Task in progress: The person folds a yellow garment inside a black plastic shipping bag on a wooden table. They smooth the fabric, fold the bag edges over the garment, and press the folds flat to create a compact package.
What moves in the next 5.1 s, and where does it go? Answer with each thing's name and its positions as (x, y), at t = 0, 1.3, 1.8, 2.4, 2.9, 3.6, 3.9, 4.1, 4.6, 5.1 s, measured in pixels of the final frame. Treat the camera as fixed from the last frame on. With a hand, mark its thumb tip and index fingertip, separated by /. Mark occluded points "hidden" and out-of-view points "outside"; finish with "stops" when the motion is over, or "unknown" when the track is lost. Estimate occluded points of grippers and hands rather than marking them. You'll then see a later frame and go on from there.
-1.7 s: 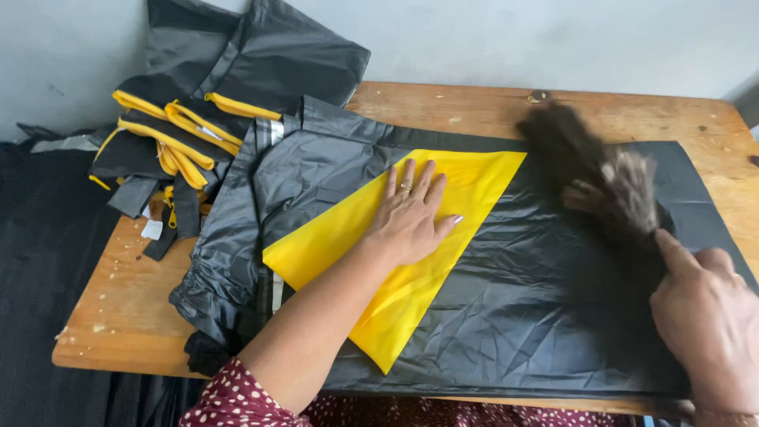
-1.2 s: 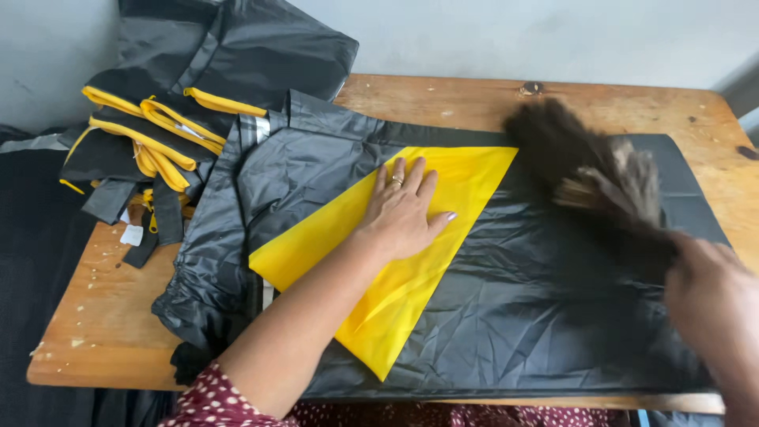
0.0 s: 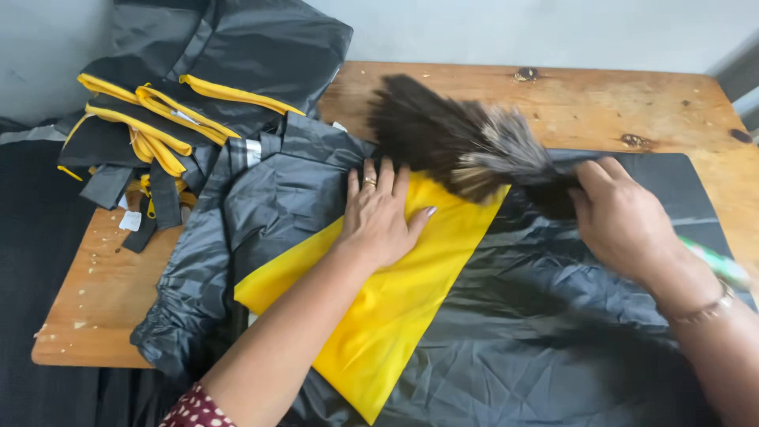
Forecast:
feather duster with green floral handle: (486, 148) (458, 124) stops
black garment with yellow panel: (445, 291) (451, 282) (449, 281) (447, 285) (436, 280) stops
left hand: (431, 207)/(405, 164) (431, 215)/(431, 179) (462, 232)/(453, 194) (477, 246)/(480, 200) (509, 245)/(487, 209) (504, 236)/(499, 187) stops
right hand: (575, 193)/(581, 189) (534, 222)/(553, 181) (445, 283)/(458, 225) (487, 280)/(513, 223) (534, 234)/(581, 197) (567, 226)/(604, 185) (567, 213)/(622, 178) (541, 220)/(589, 182) (562, 232)/(594, 189) (568, 202)/(598, 172)

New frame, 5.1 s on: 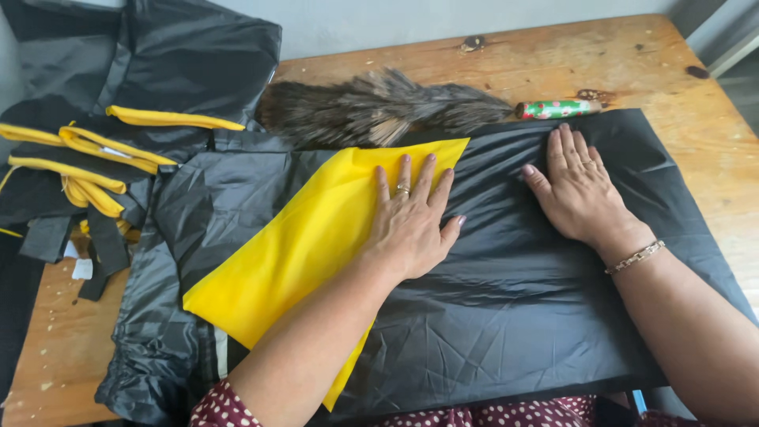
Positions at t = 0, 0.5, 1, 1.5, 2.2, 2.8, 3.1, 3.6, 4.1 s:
black garment with yellow panel: (408, 268) (409, 266) (408, 266) (408, 266) (420, 263) (427, 256) (429, 256) (422, 255) (431, 215)
left hand: (463, 218)/(451, 168) (440, 194)/(420, 155) (436, 194)/(421, 156) (436, 197)/(425, 159) (481, 297)/(451, 225) (515, 287)/(474, 226) (416, 301)/(372, 250) (468, 293)/(431, 242) (452, 252)/(434, 203)
right hand: (526, 170)/(554, 134) (524, 171)/(579, 130) (495, 185)/(510, 140) (441, 261)/(457, 191) (467, 254)/(483, 188) (476, 250)/(487, 188) (472, 251)/(487, 187) (467, 248)/(493, 184) (451, 257)/(448, 202)

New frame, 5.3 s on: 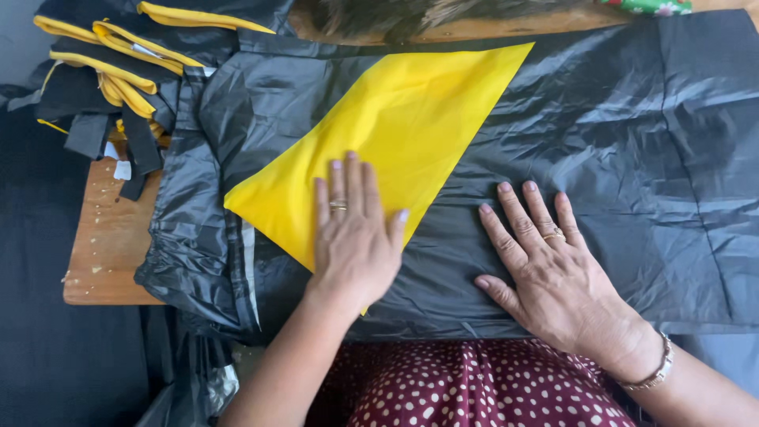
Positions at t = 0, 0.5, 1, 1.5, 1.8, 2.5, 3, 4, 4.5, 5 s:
black garment with yellow panel: (457, 184) (457, 184) (453, 188) (448, 188) (444, 187) (448, 187) (453, 183) (452, 184) (463, 146) (476, 161)
left hand: (406, 208)/(365, 160) (506, 252)/(472, 187) (497, 264)/(479, 197) (489, 261)/(463, 195) (487, 261)/(459, 194) (487, 260)/(459, 194) (494, 255)/(477, 190) (445, 358)/(460, 252) (457, 258)/(476, 212) (483, 221)/(466, 164)
right hand: (479, 284)/(481, 209) (511, 269)/(519, 198) (451, 311)/(459, 223) (553, 246)/(605, 170) (506, 243)/(520, 169) (447, 190)/(443, 133) (413, 240)/(416, 162) (481, 361)/(467, 261) (516, 273)/(488, 218) (506, 268)/(506, 214)

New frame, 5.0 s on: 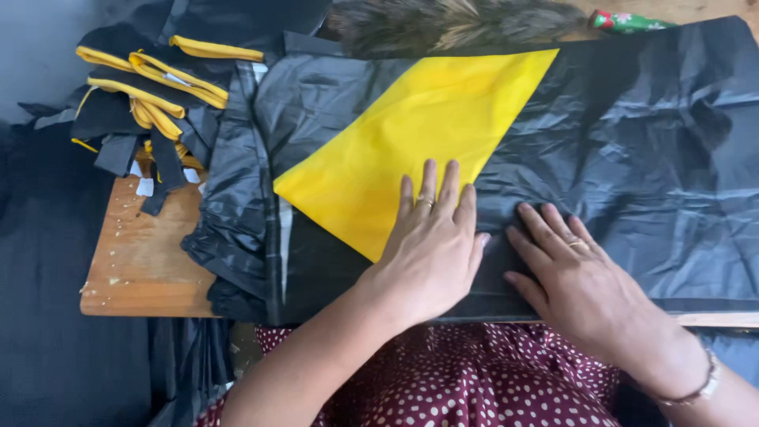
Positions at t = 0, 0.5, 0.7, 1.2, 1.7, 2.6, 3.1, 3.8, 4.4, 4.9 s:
black garment with yellow panel: (480, 180) (484, 180) (479, 179) (477, 188) (479, 190) (473, 198) (474, 192) (476, 198) (472, 193) (471, 193)
left hand: (488, 236)/(471, 183) (467, 149)/(447, 113) (418, 148)/(383, 113) (498, 112)/(468, 91) (496, 141)/(483, 99) (478, 142)/(467, 108) (494, 114)/(486, 86) (488, 126)/(481, 92) (499, 121)/(483, 87) (442, 64)/(469, 78)
right hand: (510, 280)/(509, 230) (466, 165)/(458, 123) (458, 169)/(456, 121) (479, 173)/(485, 117) (453, 137)/(480, 90) (469, 131)/(483, 101) (490, 121)/(501, 94) (489, 161)/(517, 101) (437, 345)/(398, 287) (432, 239)/(428, 177)

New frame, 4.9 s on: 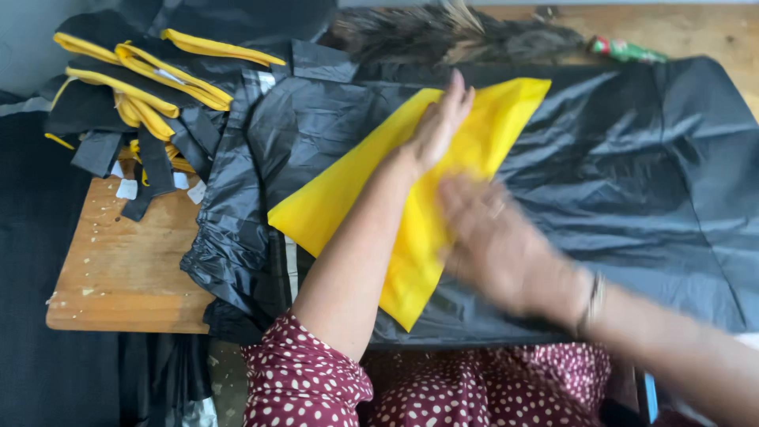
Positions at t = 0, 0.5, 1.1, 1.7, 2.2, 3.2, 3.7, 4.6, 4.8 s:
black garment with yellow panel: (479, 208) (479, 209) (478, 208) (478, 213) (482, 207) (474, 213) (476, 222) (516, 248) (550, 259)
left hand: (456, 77)/(475, 92) (451, 71)/(471, 90) (482, 79)/(456, 89) (466, 70)/(470, 78) (498, 127)/(470, 105) (503, 143)/(490, 103) (508, 171)/(487, 125) (554, 209)/(530, 189) (575, 234)/(549, 219)
right hand: (441, 253)/(439, 190) (456, 181)/(471, 130) (441, 200)/(423, 162) (430, 295)/(405, 277) (524, 119)/(545, 82) (493, 136)/(512, 93) (477, 137)/(478, 113) (463, 143)/(471, 94) (501, 153)/(508, 104)

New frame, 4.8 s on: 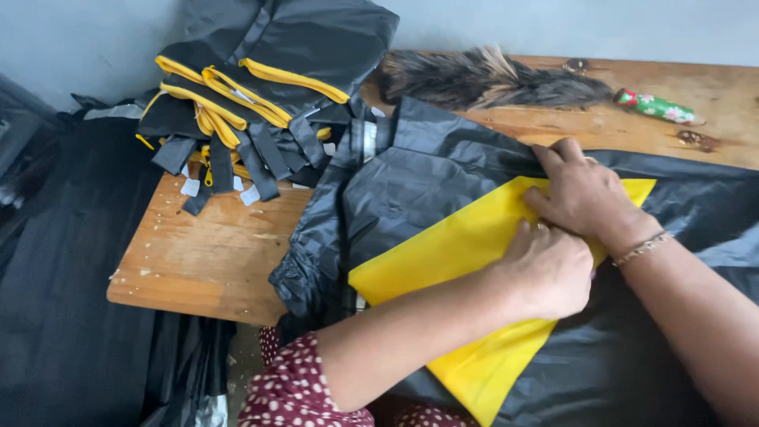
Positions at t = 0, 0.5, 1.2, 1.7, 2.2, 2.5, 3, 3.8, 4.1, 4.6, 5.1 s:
black garment with yellow panel: (569, 297) (591, 295) (583, 278) (583, 279) (582, 280) (581, 279) (578, 280) (573, 276) stops
left hand: (595, 273)/(570, 258) (539, 236)/(528, 190) (540, 199)/(519, 168) (592, 211)/(549, 179) (500, 164)/(469, 138) (526, 185)/(497, 131) (486, 160)/(465, 134) (519, 187)/(493, 154) (434, 157)/(386, 139) (467, 173)/(432, 146) (520, 218)/(480, 178)
right hand: (526, 191)/(535, 147) (509, 250)/(517, 199) (505, 252)/(514, 204) (506, 264)/(505, 226) (502, 251)/(511, 198) (497, 250)/(511, 201) (501, 256)/(511, 200) (516, 207)/(519, 167) (512, 206)/(519, 164) stops

